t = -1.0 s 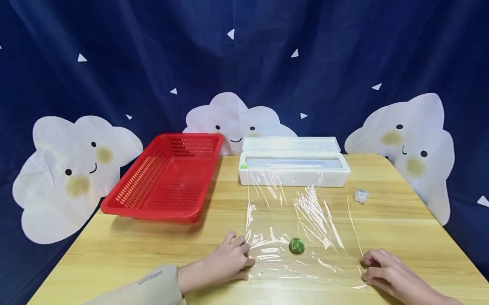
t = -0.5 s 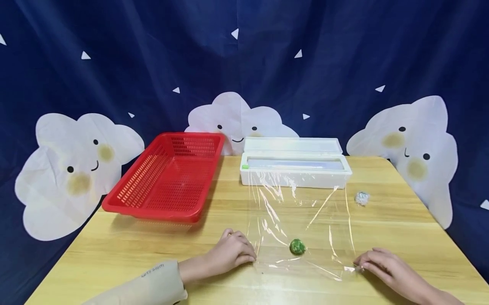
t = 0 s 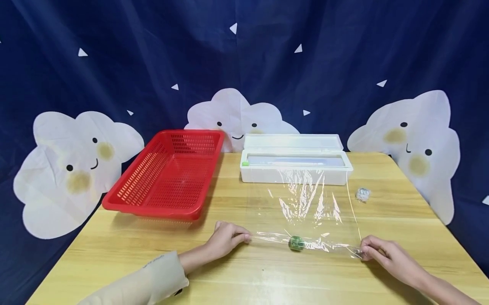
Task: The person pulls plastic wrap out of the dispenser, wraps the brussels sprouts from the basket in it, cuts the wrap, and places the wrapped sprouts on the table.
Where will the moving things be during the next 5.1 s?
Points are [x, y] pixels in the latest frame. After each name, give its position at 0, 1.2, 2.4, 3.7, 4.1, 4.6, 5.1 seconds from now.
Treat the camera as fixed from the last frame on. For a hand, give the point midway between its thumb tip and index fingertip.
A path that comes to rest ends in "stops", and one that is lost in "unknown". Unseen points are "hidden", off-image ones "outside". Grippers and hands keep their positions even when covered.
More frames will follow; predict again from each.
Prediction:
green brussels sprout: [296, 243] [296, 243] [296, 243] [296, 242] [296, 240] [295, 237] [295, 230]
sheet of clear plastic wrap: [303, 215] [300, 214] [301, 214] [301, 215] [301, 213] [300, 210] [299, 206]
left hand: [250, 239] [243, 243] [246, 236] [294, 245] [294, 244] [292, 239] [292, 233]
right hand: [363, 254] [353, 249] [365, 248] [297, 246] [299, 243] [297, 240] [298, 232]

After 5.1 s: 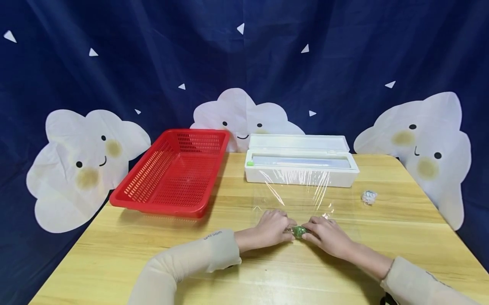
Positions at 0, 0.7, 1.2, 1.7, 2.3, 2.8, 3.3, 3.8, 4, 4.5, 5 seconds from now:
green brussels sprout: [299, 231] [300, 229] [300, 226] [300, 223] [299, 220] [301, 214] [301, 211] [302, 207] stops
sheet of clear plastic wrap: [303, 207] [303, 205] [303, 204] [303, 201] [302, 201] [304, 197] [303, 195] stops
left hand: [295, 234] [299, 230] [297, 229] [297, 226] [298, 224] [296, 213] [299, 212] [300, 210] [300, 209] [299, 206] [292, 206]
right hand: [302, 234] [302, 227] [301, 230] [302, 225] [303, 223] [304, 214] [304, 210] [302, 209] stops

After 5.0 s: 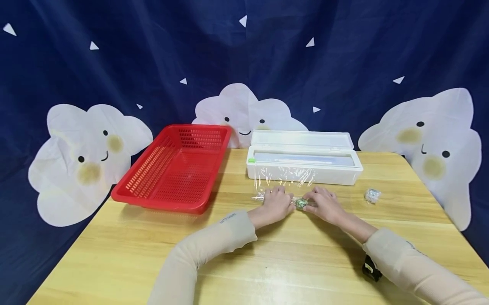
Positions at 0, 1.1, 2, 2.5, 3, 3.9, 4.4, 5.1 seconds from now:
green slide cutter of the dispenser: [251, 160] [251, 160] [251, 160] [251, 160] [253, 161] [255, 162] [266, 162] [345, 165]
left hand: [294, 204] [260, 154] [254, 160] stops
right hand: [303, 205] [303, 207] [297, 196] [264, 167] [248, 160] [253, 162] [264, 162] [346, 166]

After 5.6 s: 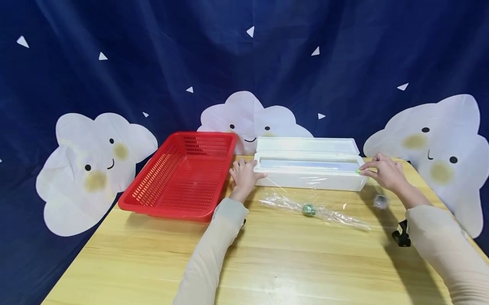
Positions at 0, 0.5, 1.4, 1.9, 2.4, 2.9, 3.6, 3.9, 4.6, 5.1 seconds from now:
green slide cutter of the dispenser: [359, 171] [364, 171] [369, 174] stops
left hand: [260, 167] [261, 166] [304, 198] [304, 210] [303, 210] [304, 209] [304, 205] [304, 205] [304, 205] [298, 216]
right hand: [362, 172] [367, 170] [309, 210] [309, 213] [309, 208] [309, 206] [311, 203] [311, 203] [310, 202] [308, 212]

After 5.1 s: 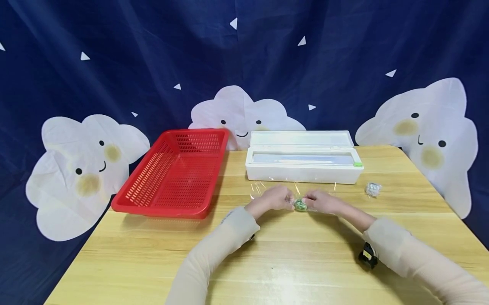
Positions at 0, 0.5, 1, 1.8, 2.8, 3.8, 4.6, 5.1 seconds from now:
sheet of clear plastic wrap: [300, 199] [298, 199] [299, 197] [299, 197] [297, 211] [296, 209] [298, 206] [302, 212]
left hand: [292, 208] [287, 196] [297, 205] [295, 202] [292, 213] [291, 212] [293, 200] [296, 199]
right hand: [302, 203] [303, 201] [303, 197] [300, 203] [298, 214] [298, 216] [298, 208] [300, 215]

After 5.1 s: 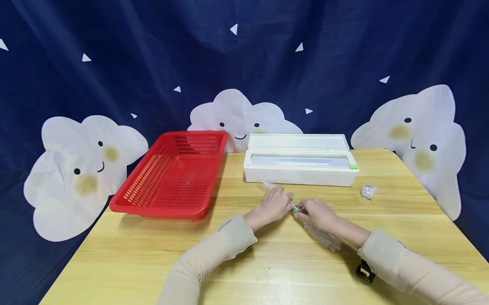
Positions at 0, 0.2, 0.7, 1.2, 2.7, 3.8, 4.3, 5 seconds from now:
sheet of clear plastic wrap: [300, 213] [299, 213] [300, 221] [293, 222] [291, 238] [289, 207] [287, 199] [289, 204]
left hand: [293, 200] [295, 200] [298, 198] [294, 209] [291, 213] [289, 201] [292, 216] [292, 214]
right hand: [297, 215] [298, 216] [298, 218] [294, 221] [293, 230] [295, 211] stops

